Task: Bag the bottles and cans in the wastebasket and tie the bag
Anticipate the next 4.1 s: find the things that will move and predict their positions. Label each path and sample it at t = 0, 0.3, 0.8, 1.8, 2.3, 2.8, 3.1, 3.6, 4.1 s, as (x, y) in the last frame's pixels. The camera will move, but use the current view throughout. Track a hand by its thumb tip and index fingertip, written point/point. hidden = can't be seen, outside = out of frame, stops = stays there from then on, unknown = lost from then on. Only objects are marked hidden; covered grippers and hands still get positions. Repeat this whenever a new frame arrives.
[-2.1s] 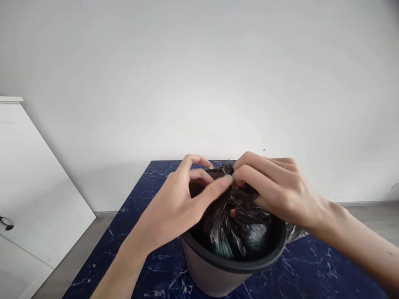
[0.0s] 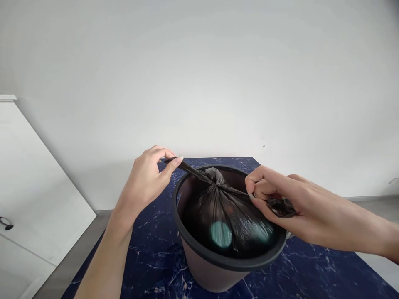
filled black trash bag: (226, 218) (225, 221) (223, 222) (245, 196) (359, 220) outside (387, 267) (364, 271) (380, 283)
left hand: (185, 157)/(177, 166) (187, 152)/(181, 162) (197, 167)/(192, 158) (186, 159)/(179, 134) (188, 165)/(182, 140) (195, 176)/(195, 151) (198, 178)/(199, 156) (195, 179)/(200, 157) (200, 178)/(205, 159)
right hand: (263, 205)/(255, 199) (238, 201)/(229, 195) (216, 194)/(219, 200) (233, 143)/(236, 152) unknown

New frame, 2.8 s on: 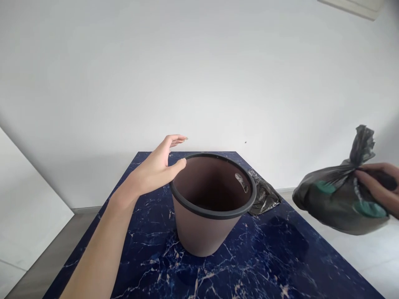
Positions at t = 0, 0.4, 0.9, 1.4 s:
filled black trash bag: (343, 198) (318, 220) (304, 224) (312, 229)
left hand: (187, 159)/(186, 140) (190, 161)/(190, 144) (187, 163)/(191, 145) (191, 162)/(195, 147)
right hand: (355, 177)/(356, 169) (324, 210)/(324, 205) (293, 225)/(297, 211) (234, 225)/(230, 211)

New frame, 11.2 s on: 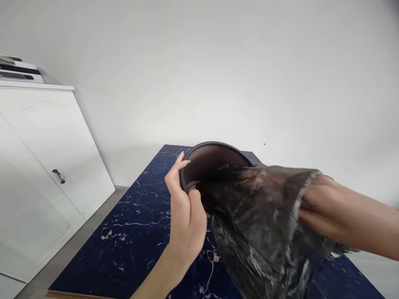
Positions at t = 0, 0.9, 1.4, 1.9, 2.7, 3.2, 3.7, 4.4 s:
brown plastic wastebasket: (211, 170) (190, 184) (191, 186) (189, 196) (189, 196) (189, 196) (189, 196) (206, 180)
empty black bin liner: (268, 224) (221, 158) (220, 162) (214, 167) (189, 175) (196, 178) (195, 180) (210, 164)
left hand: (191, 186)/(188, 163) (181, 165)/(169, 156) (183, 157)/(177, 147) (200, 171)/(194, 146) (145, 173)/(142, 157) (160, 136)/(176, 143) (155, 156)/(167, 149) (184, 199)/(173, 175)
right hand: (270, 204)/(260, 182) (247, 232)/(231, 188) (219, 239)/(201, 219) (192, 265)/(180, 255) (206, 158)/(199, 146) (210, 122)/(192, 135) (223, 145)/(209, 149) (211, 169)/(214, 164)

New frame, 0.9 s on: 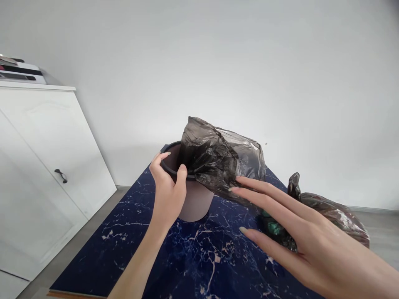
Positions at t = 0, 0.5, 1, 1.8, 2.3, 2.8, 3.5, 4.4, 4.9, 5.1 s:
brown plastic wastebasket: (190, 184) (191, 186) (189, 196) (189, 196) (189, 196) (189, 196) (206, 180) (267, 169) stops
empty black bin liner: (221, 158) (221, 162) (215, 167) (189, 175) (197, 178) (196, 180) (210, 164) (277, 154) stops
left hand: (181, 166)/(169, 156) (183, 157)/(177, 147) (200, 171)/(194, 146) (145, 173)/(142, 157) (161, 136)/(176, 143) (155, 156)/(167, 149) (185, 199)/(173, 175) (179, 191)/(175, 182) (195, 187)/(191, 178) (199, 187)/(197, 178)
right hand: (248, 233)/(232, 189) (219, 241)/(201, 220) (192, 267)/(180, 256) (206, 158)/(200, 146) (210, 122)/(192, 135) (224, 145)/(210, 149) (211, 169)/(214, 164) (245, 168)/(247, 154) (206, 200)/(208, 190) (207, 199)/(207, 189)

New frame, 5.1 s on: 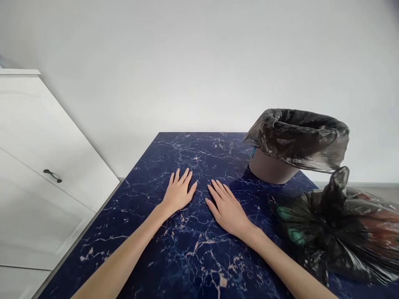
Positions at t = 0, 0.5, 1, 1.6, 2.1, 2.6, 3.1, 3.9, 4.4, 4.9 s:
left hand: (196, 184)/(194, 172) (197, 186)/(196, 173) (201, 195)/(199, 178) stops

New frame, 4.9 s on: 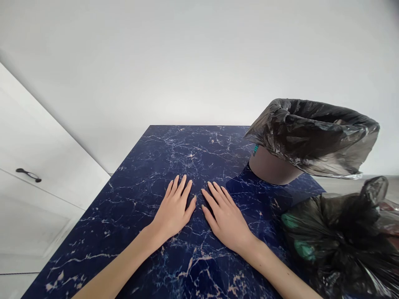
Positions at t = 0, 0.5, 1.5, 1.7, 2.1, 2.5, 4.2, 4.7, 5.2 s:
filled black trash bag: (348, 243) (348, 243) (348, 243) (348, 243) (320, 228) (299, 215) (228, 180) (218, 172) (210, 169)
left hand: (195, 199)/(194, 181) (195, 199)/(194, 181) (195, 199)/(193, 182) (195, 199)/(193, 182) (195, 199)/(192, 182) (195, 199)/(192, 182) (187, 185)/(188, 180) (183, 184)/(181, 171) (189, 187)/(182, 168)
right hand: (203, 208)/(202, 190) (204, 208)/(202, 190) (230, 248)/(218, 215) unknown

